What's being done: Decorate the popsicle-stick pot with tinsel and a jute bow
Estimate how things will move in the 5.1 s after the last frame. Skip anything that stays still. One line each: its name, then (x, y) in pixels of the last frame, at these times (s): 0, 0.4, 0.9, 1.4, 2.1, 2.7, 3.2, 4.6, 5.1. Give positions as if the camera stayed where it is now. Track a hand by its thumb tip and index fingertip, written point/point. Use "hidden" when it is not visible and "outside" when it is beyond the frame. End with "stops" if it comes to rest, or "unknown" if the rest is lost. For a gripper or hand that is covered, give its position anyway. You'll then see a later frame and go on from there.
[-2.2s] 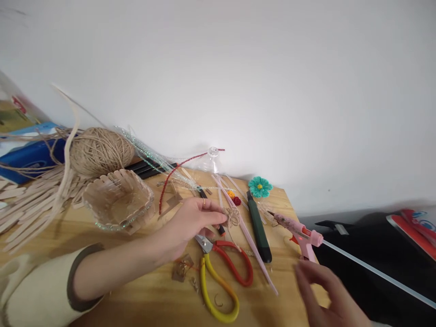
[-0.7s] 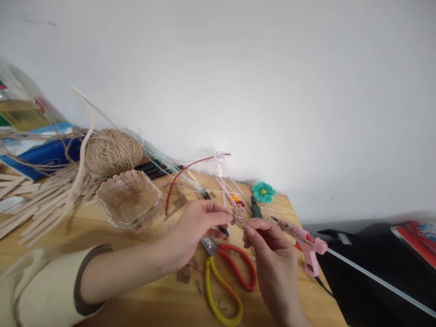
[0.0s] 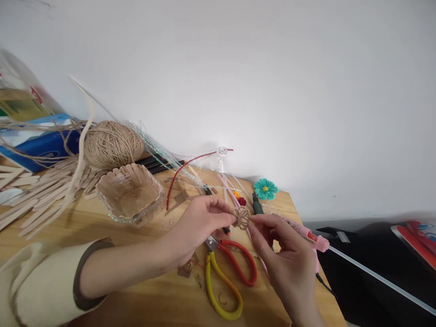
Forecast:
small looped jute bow: (243, 217) (242, 220) (241, 225) (241, 227) (245, 224) (243, 220) (245, 220) stops
left hand: (238, 216)/(233, 215) (236, 217)/(234, 216) (237, 220)/(240, 222) (237, 209)/(246, 226) (249, 239)/(249, 220) (242, 225)/(247, 224) (245, 216)/(241, 210) (250, 224)/(246, 213) (250, 219)/(245, 221)
right hand: (251, 226)/(249, 222) (250, 228)/(251, 234) (248, 223)/(247, 224) (248, 223)/(246, 224) (251, 220)/(252, 225) (250, 221)/(249, 224) (249, 220)/(247, 223) (250, 218)/(246, 221) (255, 221)/(256, 230)

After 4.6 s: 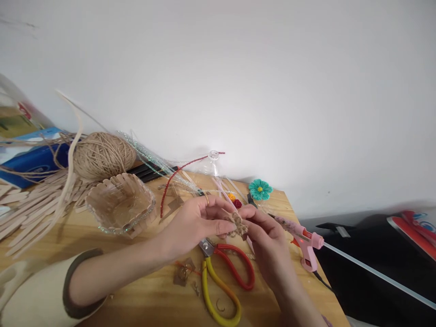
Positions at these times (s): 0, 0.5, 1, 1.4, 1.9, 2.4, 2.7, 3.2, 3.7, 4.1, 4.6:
small looped jute bow: (238, 226) (237, 223) (234, 224) (231, 225) (231, 223) (233, 227) (231, 226) (232, 228) (232, 228) (232, 226) (228, 224)
left hand: (238, 225)/(235, 215) (238, 221)/(235, 223) (234, 225)/(232, 221) (234, 228)/(232, 224) (231, 224)/(234, 224) (227, 232)/(231, 225) (227, 231)/(235, 227) (227, 228)/(234, 229) (232, 232)/(233, 225) (232, 230)/(231, 224) (225, 229)/(229, 228)
right hand: (239, 220)/(236, 223) (245, 222)/(245, 232) (246, 225)/(244, 230) (243, 226)/(238, 229) (245, 231)/(234, 226) (245, 227)/(236, 222) (239, 224)/(232, 224) (244, 222)/(243, 233) (242, 220)/(240, 230) (236, 227)/(235, 231) (231, 227)/(231, 235)

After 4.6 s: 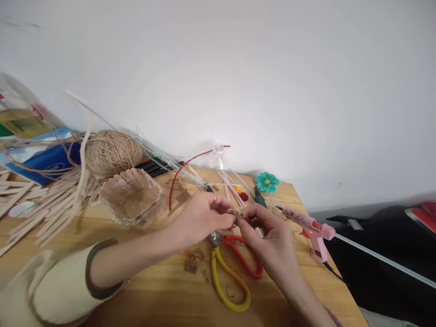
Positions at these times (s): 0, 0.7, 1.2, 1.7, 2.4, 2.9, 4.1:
small looped jute bow: (236, 216) (190, 263) (179, 265) (186, 264) (185, 253) (194, 257) (205, 244)
left hand: (233, 221)/(237, 220) (173, 247)/(179, 248) (166, 243)/(174, 246) (173, 245)/(174, 248) (157, 232)/(166, 230) (145, 230)/(167, 216) (183, 228)/(177, 244)
right hand: (239, 219)/(239, 226) (198, 269)/(194, 275) (191, 270)/(180, 270) (196, 257)/(191, 254) (201, 258)/(198, 258) (208, 262)/(212, 271) (214, 242)/(207, 236)

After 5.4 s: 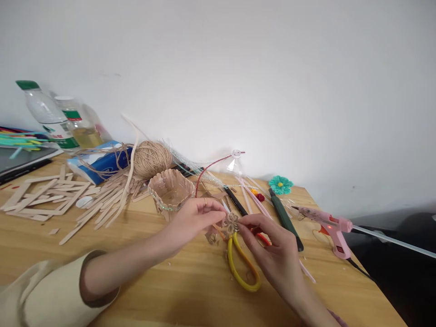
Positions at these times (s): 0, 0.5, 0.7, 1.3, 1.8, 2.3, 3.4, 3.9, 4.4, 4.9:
left hand: (228, 213)/(228, 216) (232, 226)/(229, 219) (230, 226)/(229, 219) (231, 226)/(227, 223) (233, 230)/(231, 224) (231, 228)/(228, 224) (225, 228)/(230, 238) (226, 232)/(232, 218) (226, 232)/(233, 215) (232, 234)/(235, 225)
right hand: (241, 226)/(238, 227) (237, 224)/(234, 226) (238, 224)/(235, 227) (240, 228)/(236, 230) (238, 225)/(236, 228) (238, 228)/(239, 230) (240, 235)/(234, 233) (238, 232)/(233, 235) (237, 231)/(234, 235) (239, 228)/(234, 234)

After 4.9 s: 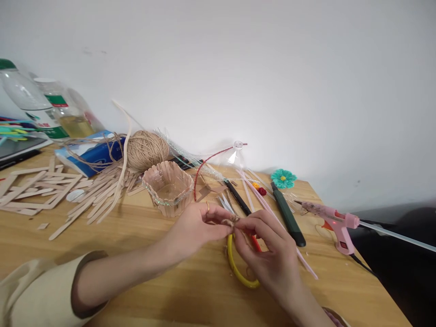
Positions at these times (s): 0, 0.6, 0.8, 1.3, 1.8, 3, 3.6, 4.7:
small looped jute bow: (232, 223) (232, 226) (231, 228) (231, 229) (233, 224) (230, 226) (216, 242) (200, 267)
left hand: (233, 232)/(236, 222) (230, 229)/(231, 210) (231, 236)/(234, 210) (231, 239)/(237, 219) (233, 230)/(228, 225) (225, 224)/(222, 222) (216, 249)/(211, 233) (194, 278)/(200, 243)
right hand: (240, 226)/(236, 233) (241, 228)/(239, 230) (232, 235)/(235, 236) (229, 236)/(234, 237) (243, 226)/(236, 229) (239, 223)/(225, 217) (227, 244)/(223, 242) (208, 274)/(191, 255)

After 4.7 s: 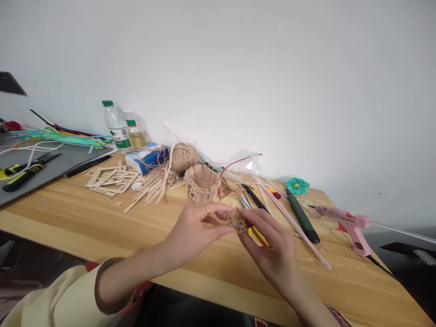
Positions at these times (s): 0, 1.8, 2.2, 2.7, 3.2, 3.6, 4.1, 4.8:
small looped jute bow: (236, 222) (236, 229) (218, 225) (205, 222) (198, 198) (198, 197) (200, 199) (205, 218)
left hand: (232, 228)/(235, 211) (230, 235)/(234, 237) (214, 220)/(216, 223) (201, 218)/(205, 218) (183, 193)/(188, 188) (180, 179)/(195, 174) (184, 177)/(191, 173) (198, 225)/(194, 238)
right hand: (241, 227)/(232, 210) (282, 212)/(276, 214) (241, 235)/(236, 239) (208, 227)/(208, 227) (200, 203)/(204, 205) (201, 199)/(204, 203) (205, 205)/(206, 210) (233, 232)/(228, 229)

